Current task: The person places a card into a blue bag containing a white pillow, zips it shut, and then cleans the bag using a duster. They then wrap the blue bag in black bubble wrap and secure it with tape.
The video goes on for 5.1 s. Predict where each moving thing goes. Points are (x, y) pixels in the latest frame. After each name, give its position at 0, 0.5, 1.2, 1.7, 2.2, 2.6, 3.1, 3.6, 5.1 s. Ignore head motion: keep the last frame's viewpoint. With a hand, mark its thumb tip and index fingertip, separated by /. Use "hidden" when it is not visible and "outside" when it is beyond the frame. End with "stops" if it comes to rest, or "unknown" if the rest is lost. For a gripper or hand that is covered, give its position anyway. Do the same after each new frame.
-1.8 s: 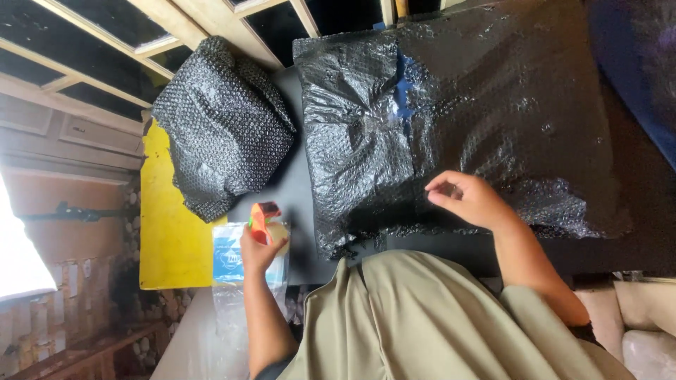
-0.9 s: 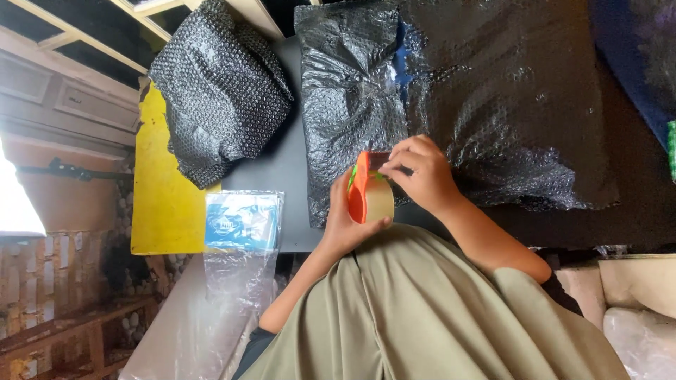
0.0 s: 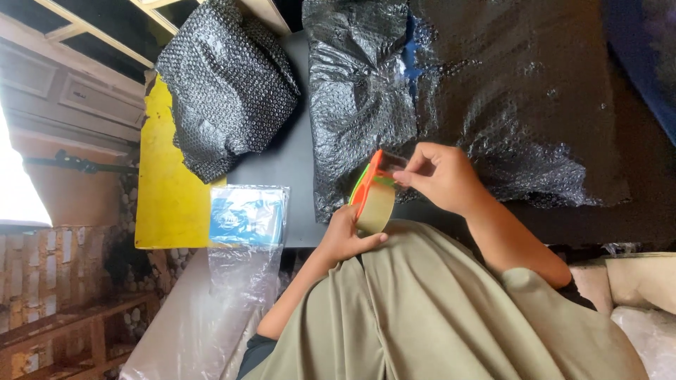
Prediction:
orange tape dispenser with tape roll: (375, 193) (381, 195) (386, 201) (380, 204) (359, 205) (335, 206) (255, 191) (263, 194) (263, 194)
clear tape strip: hidden (421, 156) (447, 133) (430, 147) (396, 172) (397, 163) (448, 86) (462, 24) outside
left hand: (386, 237)/(371, 227) (389, 235)/(374, 214) (375, 233)/(372, 220) (368, 226)/(368, 227) (351, 229)/(341, 236) (325, 228)/(311, 232) (274, 197)/(261, 209) (353, 141)/(346, 116) (414, 128)/(403, 131)
right hand: (396, 177)/(407, 176) (429, 139)/(443, 143) (470, 105)/(494, 102) (447, 115)/(463, 118) (406, 162)/(419, 167) (418, 151)/(430, 159) (475, 109)/(486, 92) (437, 75)/(474, 12) (404, 33)/outside

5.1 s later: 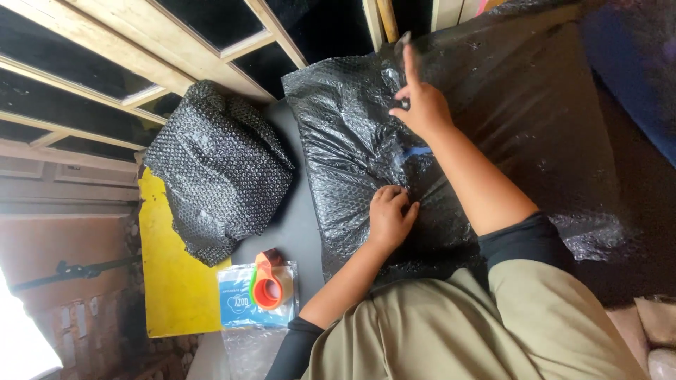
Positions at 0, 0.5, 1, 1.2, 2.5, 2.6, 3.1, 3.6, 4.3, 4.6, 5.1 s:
clear tape strip: (402, 47) (392, 57) (422, 144) (427, 137) (425, 147) (418, 150) (405, 157) (404, 156) (404, 156) (402, 147) (392, 152)
left hand: (416, 203)/(405, 206) (416, 205)/(400, 188) (416, 206)/(432, 170) (416, 206)/(423, 161) (419, 206)/(414, 159) (420, 206)/(414, 160) (417, 205)/(401, 161) (417, 205)/(396, 166) (389, 174)/(383, 139) (394, 175)/(392, 143) (393, 175)/(384, 127)
right hand: (392, 108)/(414, 44) (403, 104)/(405, 62) (436, 141)/(440, 131) (443, 134)/(449, 129) (436, 150)/(442, 139) (424, 156)/(419, 143) (410, 165)/(408, 152) (412, 150)/(413, 147) (408, 149)/(413, 145) (401, 145)/(406, 143) (394, 155)/(395, 156)

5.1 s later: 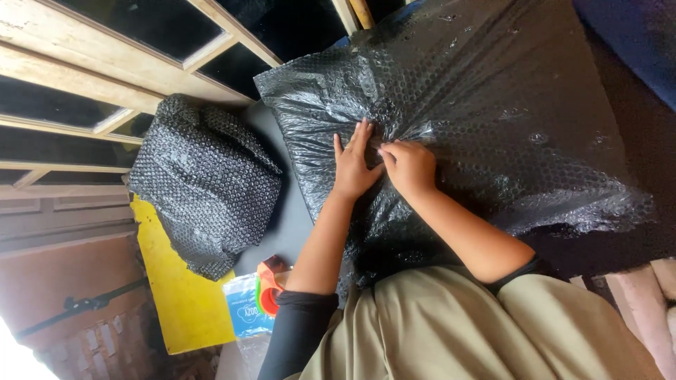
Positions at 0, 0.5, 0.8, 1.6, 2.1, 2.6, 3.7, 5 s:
orange tape dispenser with tape roll: (270, 289) (270, 289) (270, 289) (270, 289) (270, 289) (270, 289) (272, 287) outside
large black bubble wrap sheet: (437, 139) (437, 138) (438, 137) (438, 138) (427, 150) stops
clear tape strip: (378, 147) (379, 142) (384, 138) (403, 138) stops
left hand: (383, 168)/(367, 120) (383, 166)/(383, 144) (383, 165)/(379, 142) (394, 142)/(389, 120) (399, 150)/(387, 114) (334, 234)/(305, 213) (302, 285)/(281, 282) outside/(461, 347)
right hand: (381, 148)/(383, 149) (377, 157)/(384, 158) (385, 170)/(390, 136) (393, 167)/(416, 122) (394, 163)/(422, 119) (449, 200)/(475, 152) (440, 279)/(435, 264) outside/(565, 375)

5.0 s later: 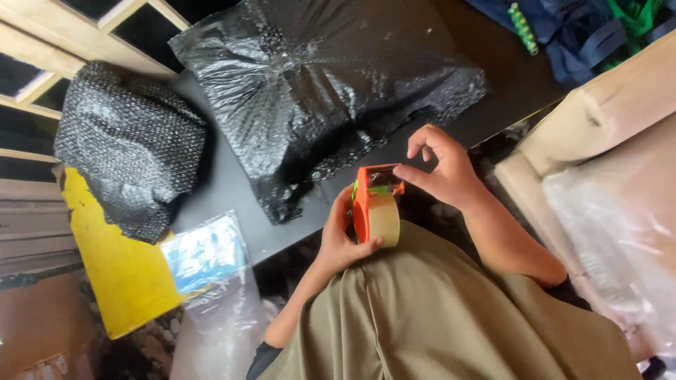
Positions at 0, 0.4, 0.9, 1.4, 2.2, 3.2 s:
orange tape dispenser with tape roll: (376, 206) (420, 188) (390, 191) (362, 206) (353, 205) (385, 209)
clear tape strip: hidden hidden hidden hidden (388, 172) (417, 183)
left hand: (382, 243)/(350, 183) (441, 220)/(389, 173) (397, 209)/(385, 211) (351, 217)/(358, 222) (368, 241)/(351, 236) (388, 244)/(380, 236)
right hand: (394, 170)/(411, 158) (423, 163)/(424, 140) (396, 161)/(396, 160) (373, 178)/(374, 174) (394, 153)/(401, 146) (401, 180)/(407, 183)

